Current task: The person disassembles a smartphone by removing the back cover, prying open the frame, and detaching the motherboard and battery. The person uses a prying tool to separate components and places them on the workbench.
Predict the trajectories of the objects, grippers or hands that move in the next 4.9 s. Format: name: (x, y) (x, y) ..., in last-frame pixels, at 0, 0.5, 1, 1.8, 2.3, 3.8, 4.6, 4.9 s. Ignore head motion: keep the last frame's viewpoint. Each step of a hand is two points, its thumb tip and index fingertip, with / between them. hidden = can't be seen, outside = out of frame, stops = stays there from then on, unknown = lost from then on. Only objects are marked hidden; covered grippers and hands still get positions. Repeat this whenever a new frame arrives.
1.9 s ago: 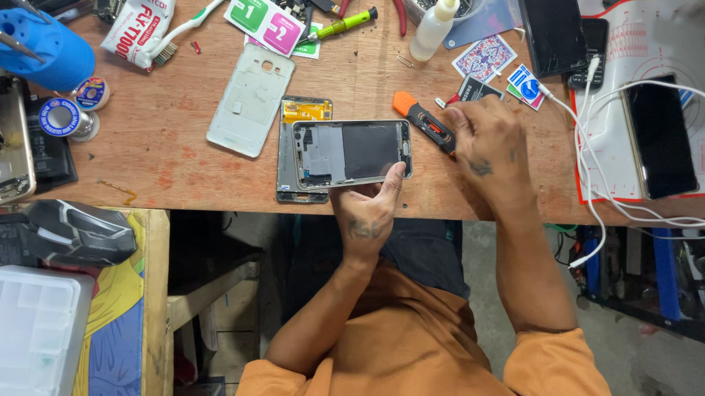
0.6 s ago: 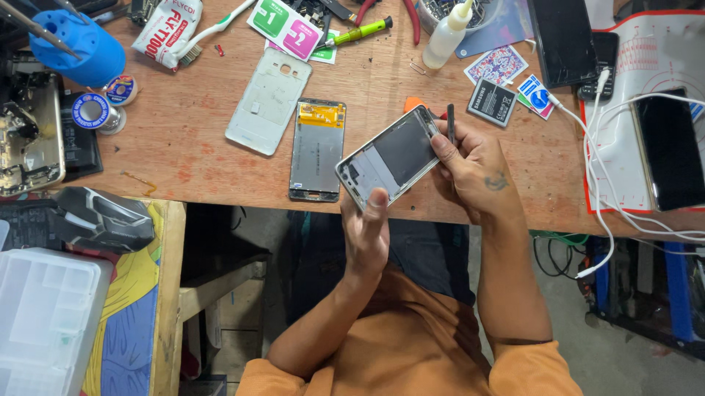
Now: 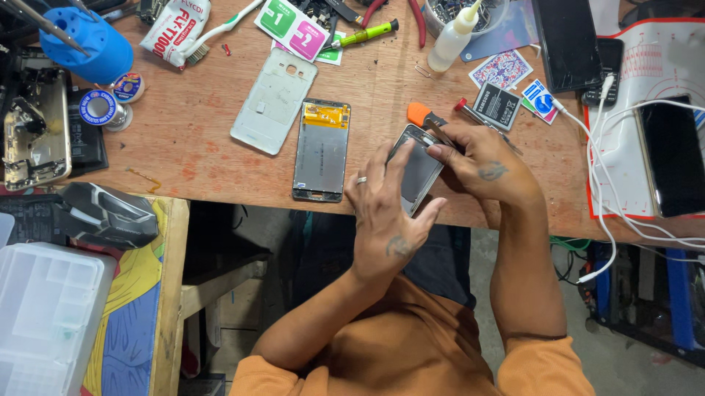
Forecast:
smartphone chassis frame: (414, 171) (403, 168) (400, 172) (398, 173) (404, 173) (385, 179) (413, 142) (418, 130)
thin metal prying tool: (443, 135) (489, 126) (471, 138) (479, 141) (476, 145) (429, 140) hidden hidden
small white home button: (427, 140) (427, 140) (427, 140) (427, 140) (427, 140) hidden (429, 194) (424, 182)
left hand: (444, 205)/(410, 140) (423, 185)/(395, 133) (423, 185)/(395, 136) (419, 183)/(393, 133) (431, 181)/(399, 129) (367, 215)/(338, 202) (368, 118)/(374, 110) (391, 138)/(389, 123)
right hand: (432, 151)/(432, 149) (482, 126)/(464, 126) (447, 140)/(452, 136) (464, 146)/(467, 141) (466, 145)/(469, 143) (435, 154)/(440, 137) (434, 136)/(428, 136) (439, 130)/(433, 127)

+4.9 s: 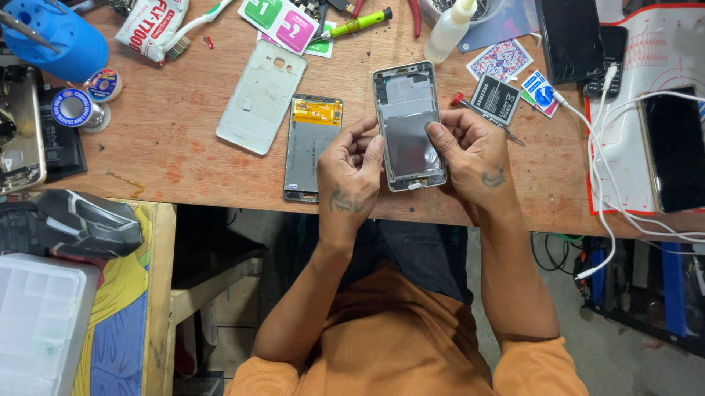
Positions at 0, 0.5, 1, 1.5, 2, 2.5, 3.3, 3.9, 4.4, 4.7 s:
smartphone chassis frame: (410, 126) (425, 118) (422, 118) (417, 118) (419, 117) (424, 126) (424, 120) (387, 95) (354, 84) (244, 68)
small white home button: (415, 185) (418, 176) (417, 179) (412, 179) (413, 181) (412, 195) (410, 215) (404, 214) hidden hidden
tiny dark phone part: hidden hidden (396, 164) (357, 124) (318, 83) stops
left hand: (381, 136)/(379, 120) (404, 166)/(406, 150) (398, 151)/(392, 151) (303, 80)/(311, 73) (388, 120)/(393, 124) (393, 129)/(399, 132) (395, 125)/(405, 121) (368, 119)/(371, 103) (336, 119)/(341, 105) (236, 103)/(243, 93)
right hand: (432, 127)/(425, 123) (447, 121)/(442, 113) (444, 119)/(438, 110) (439, 123)/(433, 114) (442, 121)/(435, 111) (428, 139)/(419, 126) (428, 134)/(419, 125) (408, 219)/(402, 205) (406, 190)/(402, 188) (348, 103)/(351, 104)

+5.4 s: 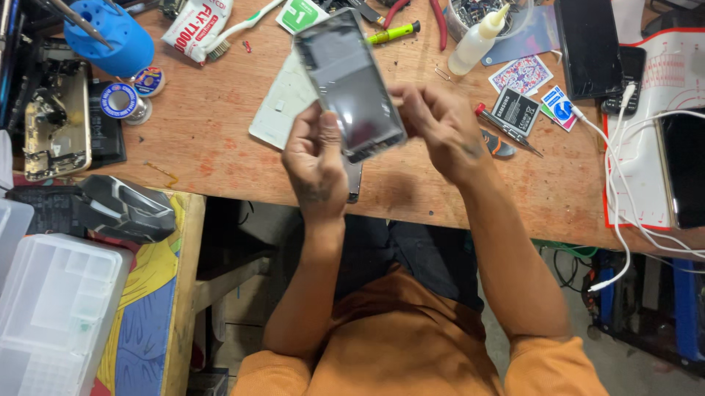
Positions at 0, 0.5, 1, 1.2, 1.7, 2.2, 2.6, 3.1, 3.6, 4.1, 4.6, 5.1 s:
smartphone chassis frame: (349, 86) (433, 117) (433, 122) (430, 119) (429, 116) (436, 143) (456, 178) (455, 175) (454, 175) (456, 172) (459, 156) (458, 156)
left hand: (330, 115)/(335, 103) (417, 156)/(426, 153) (419, 165)/(429, 161) (416, 161)/(425, 164) (420, 166)/(426, 165) (414, 166)/(414, 151) (431, 149)/(436, 150) (432, 144)/(440, 146) (431, 146)/(439, 150) stops
right hand: (408, 97)/(389, 98) (463, 150)/(443, 148) (469, 149)/(446, 154) (467, 151)/(443, 151) (466, 154)/(444, 140) (479, 140)/(480, 118) (467, 143)/(462, 123) (454, 144)/(444, 140) (454, 147)/(445, 139) (458, 143)/(449, 135) stops

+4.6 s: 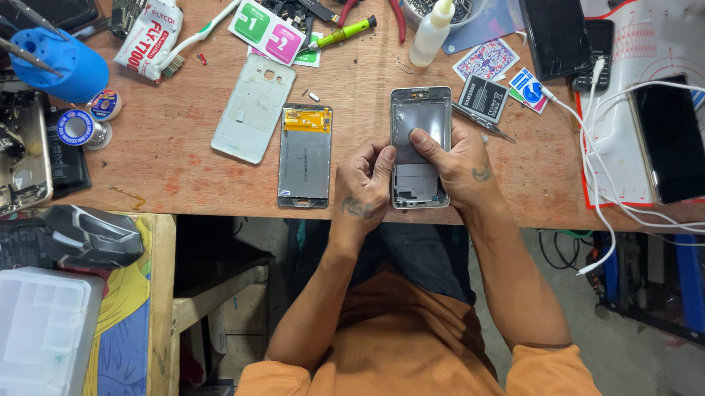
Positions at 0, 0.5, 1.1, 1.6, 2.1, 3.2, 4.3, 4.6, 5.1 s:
smartphone chassis frame: (421, 148) (419, 149) (427, 139) (425, 139) (413, 160) (420, 171) (431, 117) (430, 122) (428, 123)
left hand: (395, 146)/(401, 144) (392, 147)/(402, 143) (397, 154)/(404, 144) (397, 155)/(404, 144) (365, 118)/(391, 137) (376, 122)/(397, 121) (393, 135)/(407, 144) (389, 137)/(405, 148) (391, 146)/(404, 145)
right hand: (414, 135)/(412, 128) (416, 133)/(410, 127) (424, 121)/(414, 111) (426, 121)/(413, 116) (409, 149)/(400, 137) (428, 137)/(407, 139) (428, 125)/(420, 109) (420, 134)/(408, 119) (423, 136)/(411, 119)

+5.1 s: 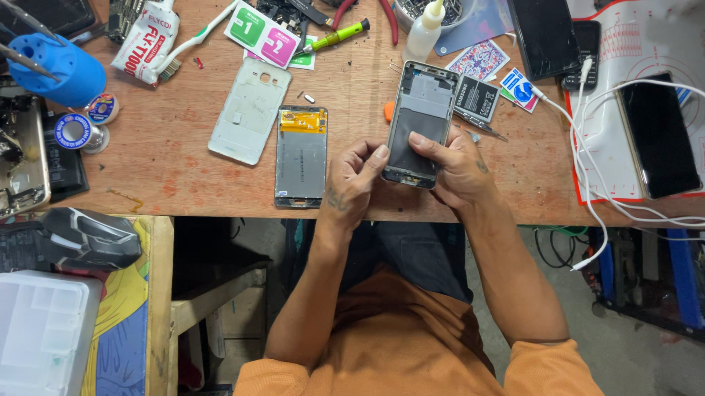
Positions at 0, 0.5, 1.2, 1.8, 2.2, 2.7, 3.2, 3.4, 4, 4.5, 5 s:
smartphone chassis frame: (421, 125) (413, 135) (417, 141) (407, 147) (406, 147) (399, 146) (397, 147) (396, 143) (395, 145) (388, 153) (386, 139)
left hand: (385, 148)/(398, 147) (385, 142)/(393, 155) (386, 146)/(392, 143) (374, 129)/(388, 135) (372, 132)/(389, 133) (365, 131)/(381, 148) (361, 130)/(380, 152) (355, 131)/(392, 145) (357, 130)/(389, 146) (355, 127)/(388, 142) (348, 125)/(386, 126)
right hand: (415, 138)/(404, 122) (413, 135)/(404, 130) (416, 141)/(405, 138) (412, 140)/(397, 144) (411, 138)/(398, 148) (424, 127)/(411, 136) (432, 129)/(414, 141) (430, 133)/(419, 146) (431, 126)/(406, 138) (422, 135)/(400, 140) (441, 124)/(408, 140)

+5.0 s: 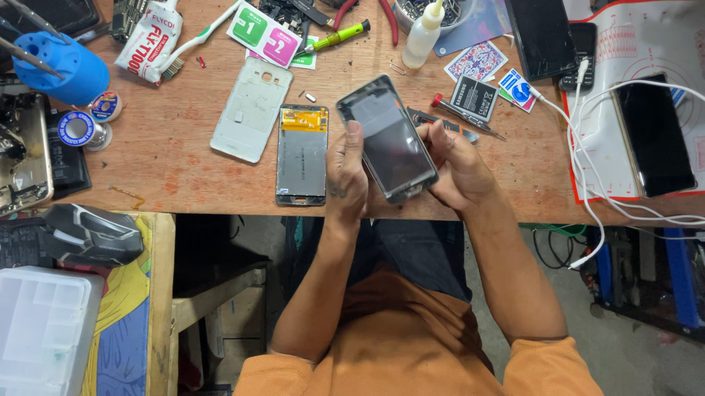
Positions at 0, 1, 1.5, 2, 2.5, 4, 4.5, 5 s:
smartphone chassis frame: (387, 139) (429, 152) (415, 163) (411, 159) (404, 156) (425, 135) stops
left hand: (349, 125)/(387, 126) (385, 141)/(403, 148) (383, 136)/(393, 152) (378, 133)/(393, 145) (369, 131)/(386, 140) (399, 141)/(405, 152) stops
right hand: (441, 123)/(408, 139) (433, 127)/(421, 116) (420, 137)/(409, 135) (424, 135)/(407, 133) (441, 122)/(415, 127) (433, 120)/(421, 108) (438, 115)/(427, 108) (440, 114)/(413, 108)

